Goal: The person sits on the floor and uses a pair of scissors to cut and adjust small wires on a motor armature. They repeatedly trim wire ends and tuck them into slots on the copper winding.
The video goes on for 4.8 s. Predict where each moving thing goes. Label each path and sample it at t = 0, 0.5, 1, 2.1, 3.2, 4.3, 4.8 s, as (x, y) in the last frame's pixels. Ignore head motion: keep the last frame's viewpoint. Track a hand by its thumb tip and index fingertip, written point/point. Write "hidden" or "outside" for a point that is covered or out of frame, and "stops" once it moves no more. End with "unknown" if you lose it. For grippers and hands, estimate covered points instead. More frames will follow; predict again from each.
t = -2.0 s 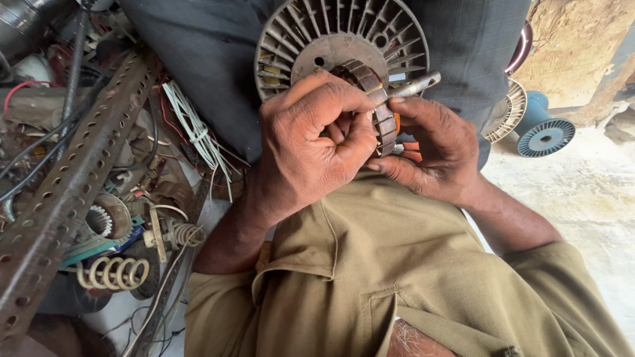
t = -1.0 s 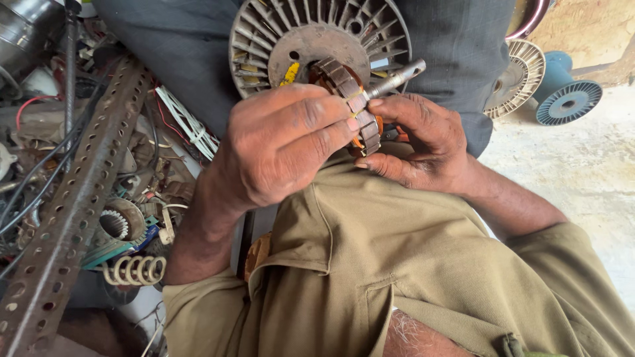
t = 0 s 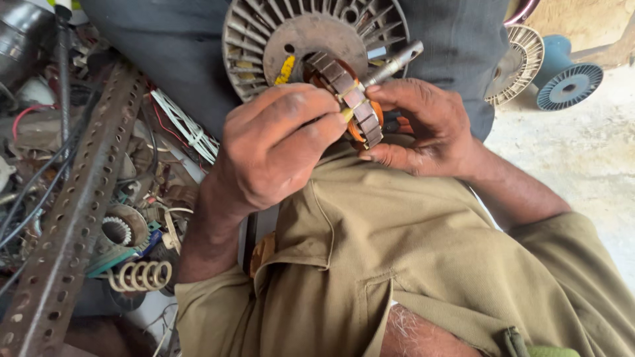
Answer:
motor armature with copper windings: (345, 99) (349, 101) (345, 97) (323, 96) stops
orange-handled scissors: (400, 124) (400, 124) (400, 124) (394, 115) (365, 149) hidden hidden
small yellow insulation paper piece: hidden hidden hidden hidden (329, 127) hidden (361, 155)
left hand: (339, 124)/(344, 118) (334, 123)/(348, 103) (331, 117)/(345, 105) (320, 103)/(318, 98) (323, 132)/(299, 103) (356, 185)/(363, 174) (359, 163)/(355, 159)
right hand: (370, 158)/(376, 93) (369, 161)/(373, 92) (370, 152)/(380, 84) (418, 136)/(401, 118) (377, 175)/(360, 131) (377, 152)/(367, 130) (376, 150)/(370, 128)

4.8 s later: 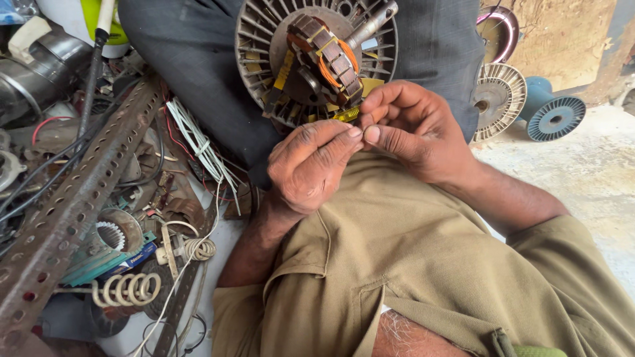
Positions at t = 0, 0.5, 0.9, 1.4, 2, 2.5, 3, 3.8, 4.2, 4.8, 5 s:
motor armature with copper windings: (325, 61) (325, 61) (325, 61) (327, 56) (326, 54) (326, 49) (322, 51) (322, 42) (325, 51) stops
small yellow insulation paper piece: (361, 135) (353, 135) (351, 127) (321, 52) (319, 55) (321, 44) (320, 53) (320, 43) (323, 53) (328, 46) (327, 54)
left hand: (360, 143)/(356, 131) (352, 136)/(344, 127) (339, 121)/(332, 111) (317, 57)/(312, 49) (314, 56)/(312, 41) (308, 55)/(311, 48) (316, 72)/(317, 57) (315, 68)/(319, 42) (320, 70)/(321, 54) (316, 63)/(325, 37) (315, 72)/(315, 49)
right hand: (376, 133)/(370, 111) (361, 141)/(361, 128) (356, 127)/(366, 98) (352, 120)/(345, 38) (353, 116)/(342, 38) (356, 116)/(343, 37) (360, 118)/(346, 45) (361, 111)/(350, 40) (363, 116)/(352, 47) stops

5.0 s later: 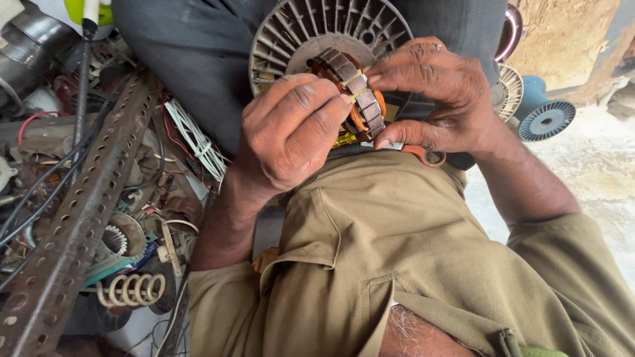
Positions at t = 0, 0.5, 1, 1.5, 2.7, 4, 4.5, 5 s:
motor armature with copper windings: (349, 92) (348, 87) (348, 87) (348, 87) (352, 86) (362, 91) (363, 95) (350, 93)
small yellow insulation paper piece: (353, 98) (377, 143) (377, 140) (374, 146) (353, 102) (356, 99) hidden hidden
left hand: (339, 111)/(344, 96) (372, 158)/(368, 150) (365, 137)/(365, 122) (372, 144)/(363, 136) (348, 117)/(349, 101) (345, 94)/(352, 83) (351, 102)/(351, 81) (281, 98)/(274, 80)
right hand: (382, 151)/(377, 85) (385, 161)/(388, 143) (390, 135)/(396, 121) (385, 133)/(388, 133) (364, 144)/(379, 86) (370, 143)/(377, 82) (367, 144)/(377, 83) (374, 124)/(388, 71)

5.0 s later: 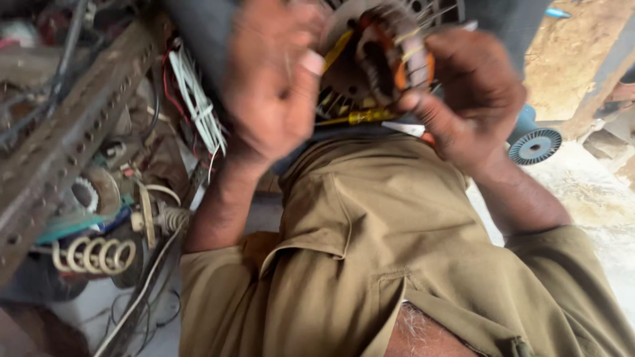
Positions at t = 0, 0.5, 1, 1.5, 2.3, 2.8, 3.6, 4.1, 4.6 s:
orange-handled scissors: (422, 133) (420, 128) (417, 125) (414, 137) (399, 154) (410, 140) (435, 140) stops
small yellow insulation paper piece: hidden hidden hidden (368, 105) (383, 117) (391, 124) (404, 133) (401, 129) (383, 103)
left hand: (312, 55)/(313, 28) (316, 90)/(302, 74) (315, 55)/(311, 54) (345, 107)/(342, 91) (380, 121)/(358, 81) (374, 123)/(358, 87) (396, 142)/(403, 132) (399, 139)/(402, 125) (373, 113)/(380, 98)
right hand: (411, 100)/(435, 44) (434, 150)/(425, 131) (434, 148)/(427, 121) (433, 161)/(422, 134) (400, 184)/(398, 131) (408, 157)/(409, 115) (402, 140)/(408, 119) (403, 140)/(407, 128) (392, 139)/(436, 75)

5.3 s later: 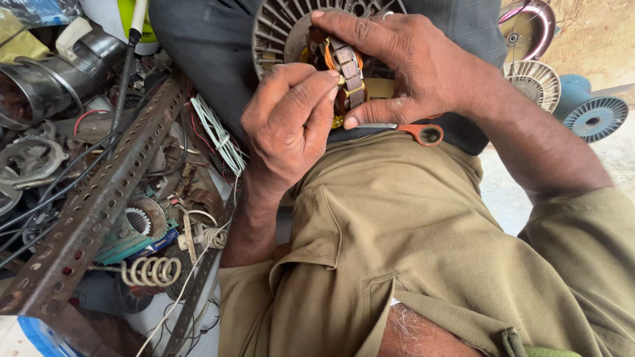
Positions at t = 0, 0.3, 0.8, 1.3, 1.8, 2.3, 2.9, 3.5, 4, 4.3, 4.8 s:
motor armature with copper windings: (340, 71) (339, 72) (336, 72) (342, 77) (342, 74) (347, 67) (341, 58) stops
orange-handled scissors: (405, 128) (405, 128) (405, 128) (405, 128) (405, 128) (405, 128) (396, 117) (411, 110) (392, 135) (390, 135) (371, 144)
small yellow insulation paper piece: hidden hidden hidden hidden hidden hidden hidden hidden (313, 104) (320, 107) (352, 104)
left hand: (332, 87)/(332, 75) (337, 85)/(336, 74) (337, 83)/(330, 69) (335, 88)/(331, 79) (331, 72)/(320, 67) (345, 94)/(351, 52) (303, 81)/(275, 45) (306, 88)/(301, 91) (306, 108)/(298, 92) (314, 103)/(308, 97) (342, 107)/(336, 99)
right hand: (353, 129)/(330, 14) (354, 130)/(326, 15) (346, 126)/(314, 16) (363, 83)/(322, 26) (365, 77)/(325, 10) (368, 114)/(342, 13) (420, 129)/(407, 110) (434, 121)/(418, 93) (415, 156)/(391, 118) (407, 156)/(384, 117) (382, 172)/(364, 119)

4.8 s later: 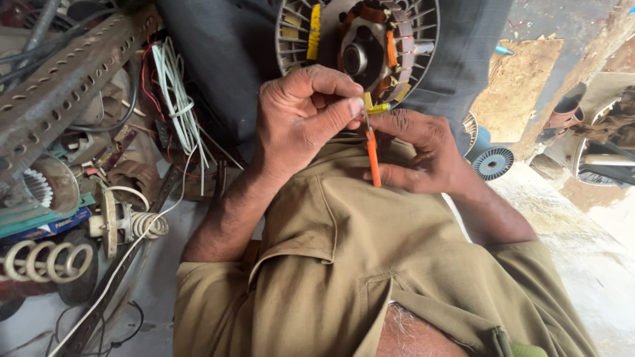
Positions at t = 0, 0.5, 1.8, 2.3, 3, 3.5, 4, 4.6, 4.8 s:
motor armature with copper windings: (375, 50) (375, 50) (375, 50) (375, 50) (375, 50) (375, 50) (375, 57) (364, 56) (361, 60)
orange-handled scissors: (371, 144) (395, 136) (392, 133) (401, 128) (448, 112) stops
small yellow insulation paper piece: (367, 100) (357, 93) (376, 102) (379, 114) (382, 129) (379, 120) (374, 83) (368, 73) (357, 81)
left hand: (355, 101)/(352, 91) (350, 98)/(353, 74) (366, 102)/(355, 82) (382, 139)/(386, 130) (376, 137)/(380, 117) (373, 126)/(374, 111) (362, 89)/(372, 75) (358, 85)/(367, 68) (349, 76)/(350, 62)
right hand: (370, 174)/(366, 119) (387, 163)/(388, 115) (388, 153)/(382, 113) (396, 162)/(387, 140) (390, 135)/(384, 116) (383, 122)/(385, 118) (368, 111)/(391, 73) (359, 107)/(379, 73) (358, 110)/(377, 77)

